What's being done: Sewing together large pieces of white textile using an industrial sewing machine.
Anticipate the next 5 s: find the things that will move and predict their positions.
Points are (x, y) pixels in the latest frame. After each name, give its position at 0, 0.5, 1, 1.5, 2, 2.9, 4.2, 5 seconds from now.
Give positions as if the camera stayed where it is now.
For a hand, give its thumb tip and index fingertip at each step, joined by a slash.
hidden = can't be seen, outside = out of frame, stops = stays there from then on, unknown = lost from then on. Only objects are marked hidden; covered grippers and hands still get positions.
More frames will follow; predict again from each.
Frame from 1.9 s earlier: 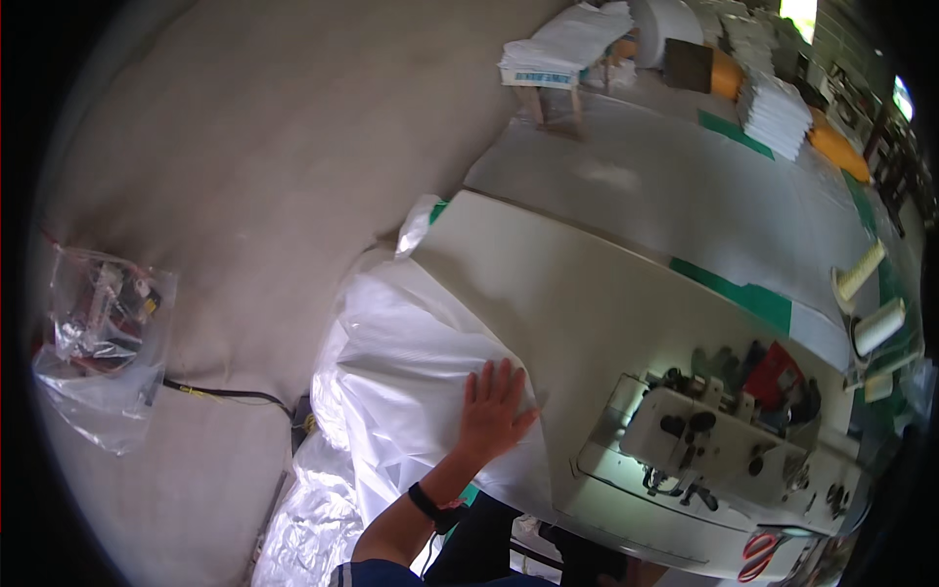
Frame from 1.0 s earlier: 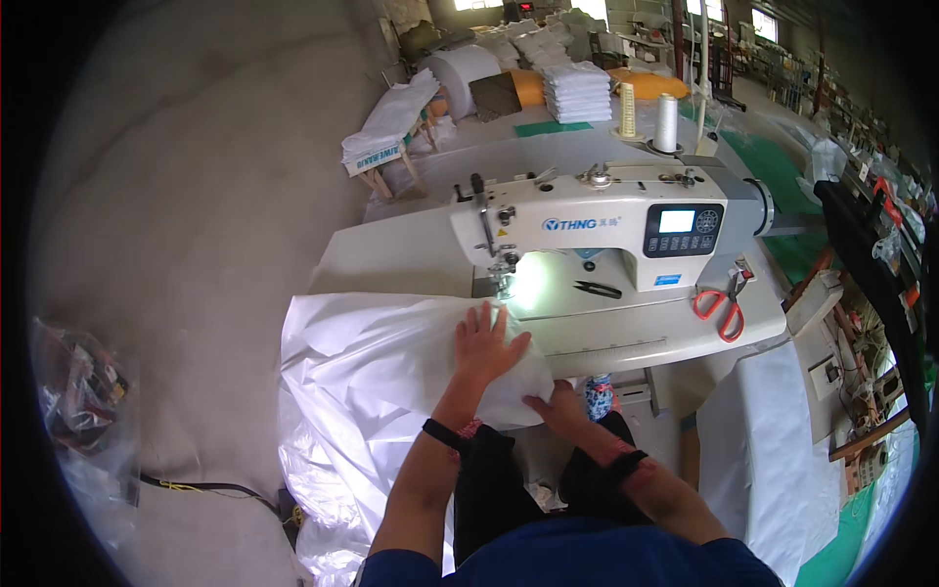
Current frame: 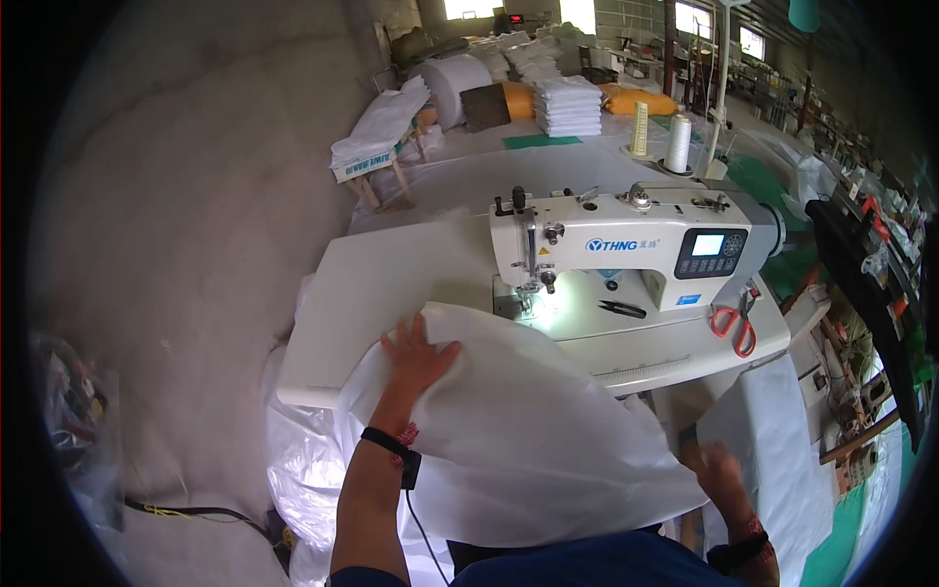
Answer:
white woven fabric sheet: (514, 433) (489, 438) (529, 434) (530, 435) (531, 435) (494, 428) stops
clear plastic sheet: hidden hidden (297, 495) (287, 460) (292, 477) (190, 415) (509, 435) (504, 409)
left hand: (460, 347)/(431, 321) (441, 374)/(421, 345) (395, 489)/(406, 490) (337, 460)/(327, 458) (322, 466)/(323, 460) (268, 384)/(277, 379) (405, 399)/(381, 381) (429, 411)/(428, 407)
right hand: (693, 461)/(696, 455) (446, 335)/(457, 307) (437, 336)/(425, 306) unknown

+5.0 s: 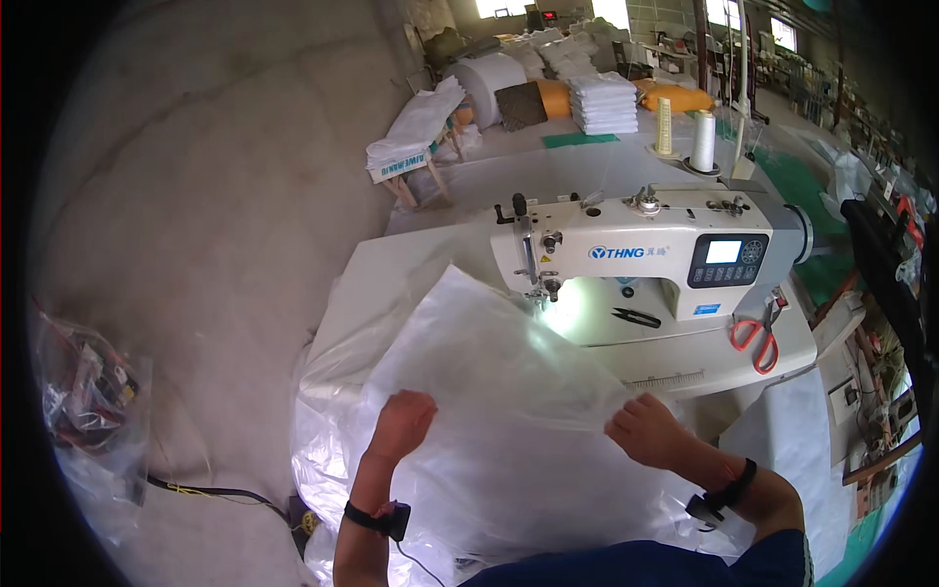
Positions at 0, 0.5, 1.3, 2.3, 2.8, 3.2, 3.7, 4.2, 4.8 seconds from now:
white woven fabric sheet: (506, 426) (515, 424) (498, 470) (497, 480) (493, 483) (491, 488) (494, 485) (494, 458) (499, 468)
clear plastic sheet: (477, 418) (494, 415) (493, 458) (493, 466) (491, 467) (490, 472) (489, 471) (483, 461) (509, 460)
left hand: (434, 411)/(433, 408) (474, 335)/(455, 317) (476, 429)/(465, 400) (497, 337)/(478, 322) (497, 314)/(490, 313) (509, 339)/(494, 311) (483, 359)/(468, 353) (475, 345)/(473, 337) (533, 324)/(529, 333)
right hand: (621, 444)/(616, 431) (598, 403)/(599, 375) (520, 419)/(513, 398) (506, 414)/(509, 385) (507, 424)/(509, 393) (512, 434)/(509, 407) (509, 426)/(507, 397) (520, 363)/(519, 372) (545, 364)/(546, 335)

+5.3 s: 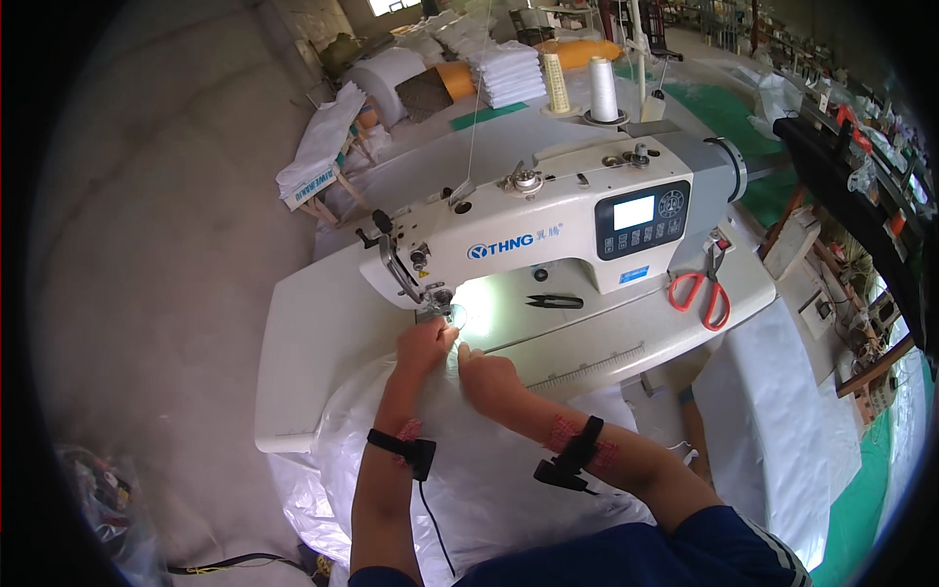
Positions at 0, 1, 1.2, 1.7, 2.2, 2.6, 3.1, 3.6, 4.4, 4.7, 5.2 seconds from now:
white woven fabric sheet: (477, 470) (464, 469) (463, 467) (473, 477) (452, 465) (455, 472) (460, 477) (445, 473) (448, 473) (453, 471) (434, 458)
clear plastic sheet: (455, 462) (443, 462) (442, 460) (451, 471) (429, 459) (431, 466) (436, 464) (422, 467) (424, 468) (429, 466) (415, 452)
left hand: (455, 328)/(443, 333) (452, 344)/(453, 329) (448, 342)/(450, 330) (451, 412)/(449, 392) (523, 479)/(506, 470) (545, 497)/(545, 498) (448, 495)/(429, 491) (482, 469)/(473, 463) (530, 478)/(527, 479) (548, 496)/(538, 495) (369, 436)/(354, 416)
right hand: (473, 372)/(467, 341) (458, 372)/(459, 346) (457, 362)/(456, 346) (501, 412)/(500, 409) (527, 450)/(514, 448) (525, 451)/(516, 446) (530, 453)/(516, 457) (530, 460)/(518, 455) (526, 458)/(524, 455) (515, 436)/(517, 416) (500, 465)/(492, 433)

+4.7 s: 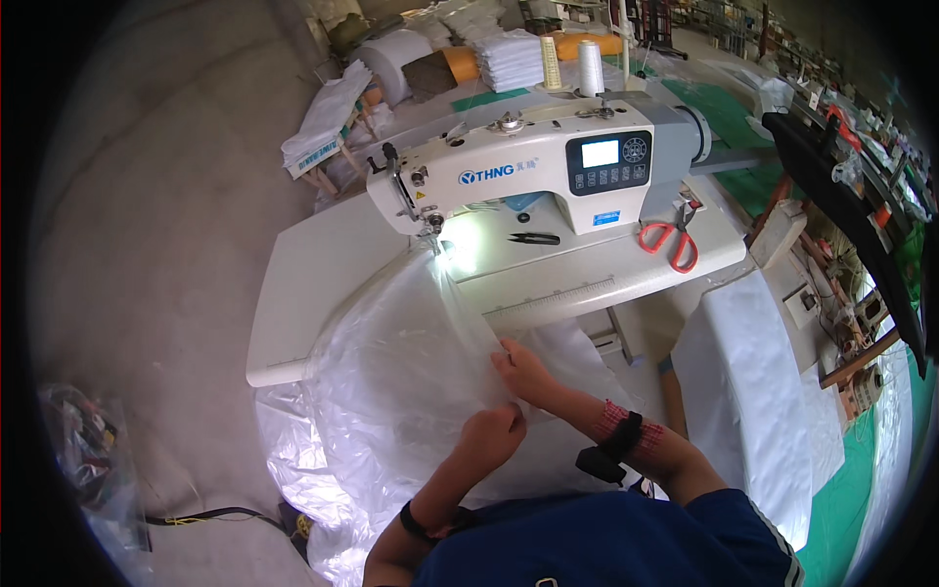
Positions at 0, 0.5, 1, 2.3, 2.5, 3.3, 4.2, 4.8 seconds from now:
white woven fabric sheet: (433, 389) (416, 384) (400, 362) (421, 356) (379, 354) (358, 354) (354, 373) (357, 369)
clear plastic sheet: (411, 382) (399, 377) (382, 356) (400, 351) (359, 348) (332, 343) (337, 375) (341, 370)
left hand: (522, 416)/(513, 418) (357, 362)/(344, 343) (350, 326)/(339, 308) (394, 442)/(379, 429) (314, 403)/(307, 394) (355, 386)/(338, 356) (475, 429)/(468, 431) (501, 481)/(497, 474)
right hand: (493, 357)/(496, 342) (478, 392)/(472, 359) (453, 340)/(456, 310) (612, 376)/(602, 371) (563, 393)/(570, 399) (414, 447)/(404, 438) (463, 397)/(453, 401) (459, 363)/(451, 343)

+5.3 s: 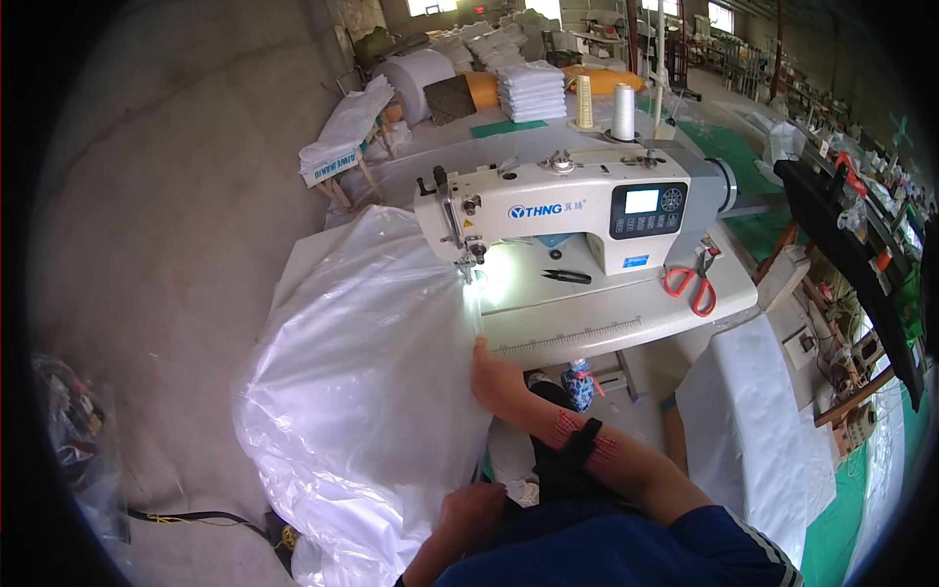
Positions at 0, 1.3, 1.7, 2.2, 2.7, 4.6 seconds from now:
white woven fabric sheet: (374, 389) (388, 371) (380, 381) (387, 389) (380, 369) (359, 332)
clear plastic sheet: (359, 389) (373, 371) (365, 381) (371, 390) (365, 369) (359, 346)
left hand: (502, 499)/(503, 492) (387, 356)/(373, 344) (476, 460)/(468, 463) (526, 485)/(522, 479) (302, 473)/(325, 458) (298, 413)/(298, 397)
right hand: (482, 373)/(485, 339) (504, 462)/(493, 455) (503, 448)/(492, 451) (508, 450)/(494, 448) (496, 436)/(481, 426) (504, 351)/(501, 360)

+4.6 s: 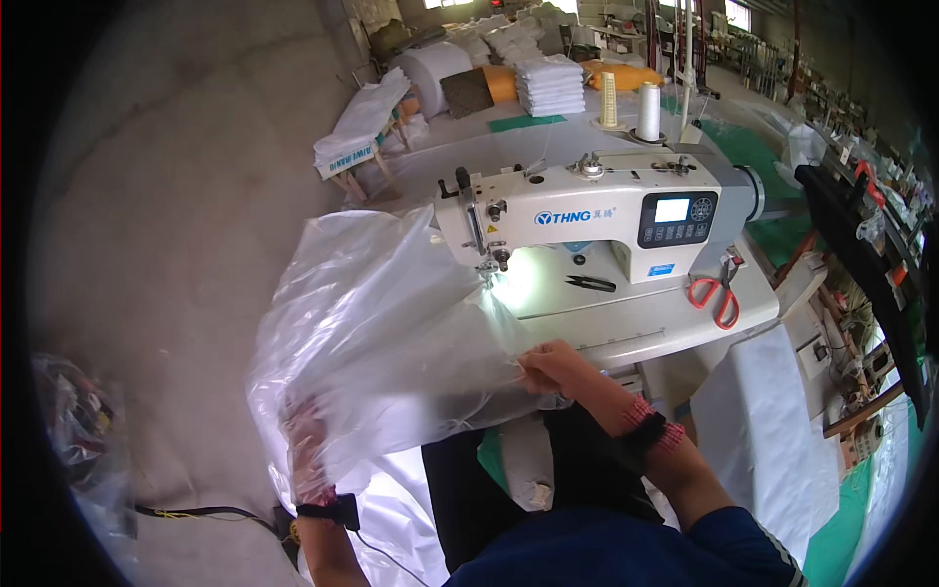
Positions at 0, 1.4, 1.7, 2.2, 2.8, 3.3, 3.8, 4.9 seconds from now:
white woven fabric sheet: (374, 338) (361, 314) (362, 307) (378, 313) (371, 320) (368, 315) (366, 315) (367, 305)
clear plastic sheet: (374, 352) (360, 329) (361, 322) (376, 327) (369, 334) (367, 330) (365, 330) (360, 319)
left hand: (311, 419)/(311, 401) (483, 394)/(486, 364) (457, 299)/(449, 287) (512, 346)/(511, 339) (468, 359)/(473, 345) (500, 367)/(493, 345) (503, 357)/(505, 347) (373, 387)/(387, 363)
right hand: (524, 359)/(521, 368) (487, 321)/(474, 328) (486, 302)/(487, 284) (525, 336)/(532, 324) (502, 338)/(517, 336) (522, 350)/(523, 354) (517, 348)/(522, 350) (499, 352)/(501, 324)

